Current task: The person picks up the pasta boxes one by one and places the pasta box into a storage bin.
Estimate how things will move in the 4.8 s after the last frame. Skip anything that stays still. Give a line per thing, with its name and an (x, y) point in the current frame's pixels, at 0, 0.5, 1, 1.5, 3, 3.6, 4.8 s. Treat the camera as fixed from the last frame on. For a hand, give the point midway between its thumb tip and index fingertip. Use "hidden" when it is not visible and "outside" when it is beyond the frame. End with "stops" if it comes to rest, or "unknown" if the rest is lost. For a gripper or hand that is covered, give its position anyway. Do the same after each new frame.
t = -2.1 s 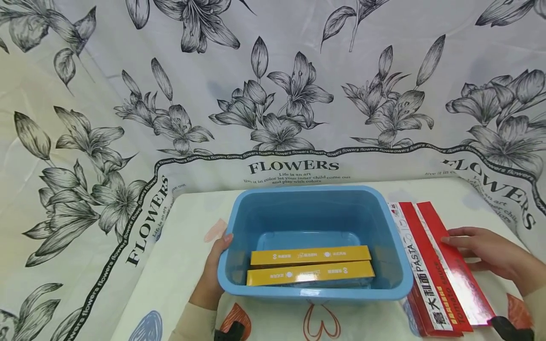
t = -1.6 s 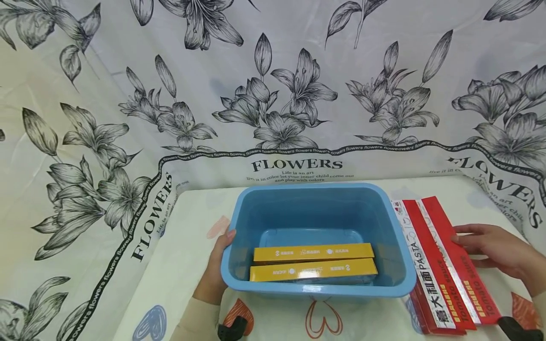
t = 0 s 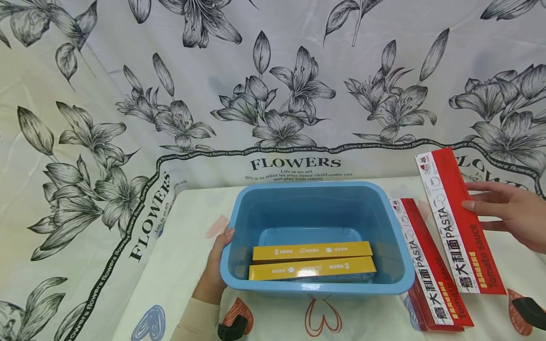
red and white pasta box: (459, 221) (451, 206) (441, 192) (433, 180) (356, 154) (300, 176) (298, 211)
right hand: (463, 193) (457, 180) (449, 168) (444, 158) (366, 138) (294, 163) (281, 205)

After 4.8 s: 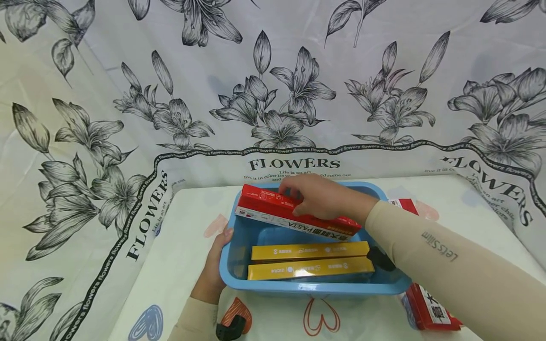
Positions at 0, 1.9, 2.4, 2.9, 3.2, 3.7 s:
red and white pasta box: (298, 212) (306, 237) (310, 239) stops
right hand: (280, 206) (285, 224) (284, 213) (286, 201) (293, 191) (309, 178)

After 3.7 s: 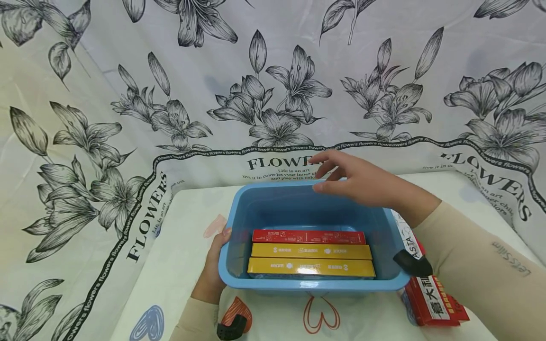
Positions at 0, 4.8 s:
red and white pasta box: (425, 275) (429, 259)
right hand: (306, 175) (425, 236)

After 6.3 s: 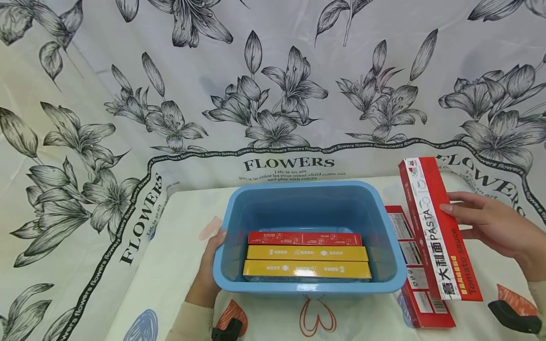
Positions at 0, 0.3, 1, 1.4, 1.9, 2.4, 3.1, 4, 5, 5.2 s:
red and white pasta box: (440, 229) (436, 212) (414, 186) (399, 177) (371, 173) (333, 187) (300, 217) (298, 242) (301, 260) (300, 263)
right hand: (435, 204) (432, 186) (413, 156) (398, 149) (371, 146) (325, 162) (283, 195) (276, 227) (276, 252) (276, 255)

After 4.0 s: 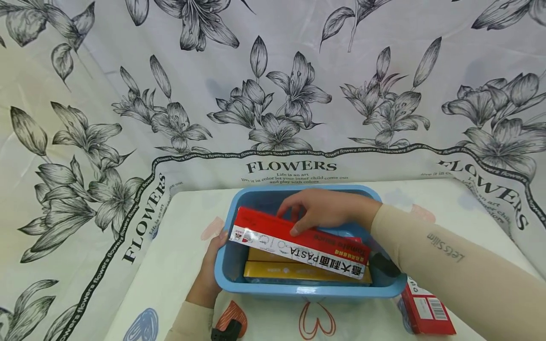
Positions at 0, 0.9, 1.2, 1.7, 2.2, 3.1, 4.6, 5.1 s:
red and white pasta box: (299, 244) (302, 263) (301, 265) (302, 267) (305, 269) (306, 276) stops
right hand: (278, 228) (278, 253) (277, 257) (279, 261) (280, 267) (288, 239) (343, 191) (373, 183)

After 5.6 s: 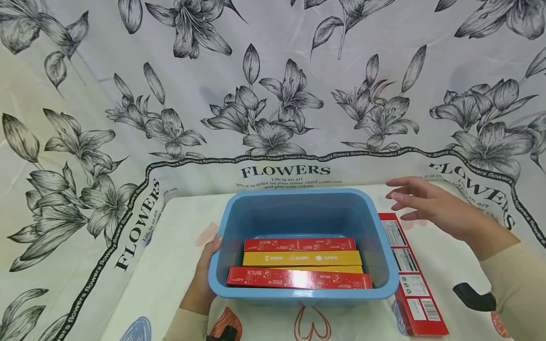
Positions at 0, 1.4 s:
right hand: (388, 192) (407, 230)

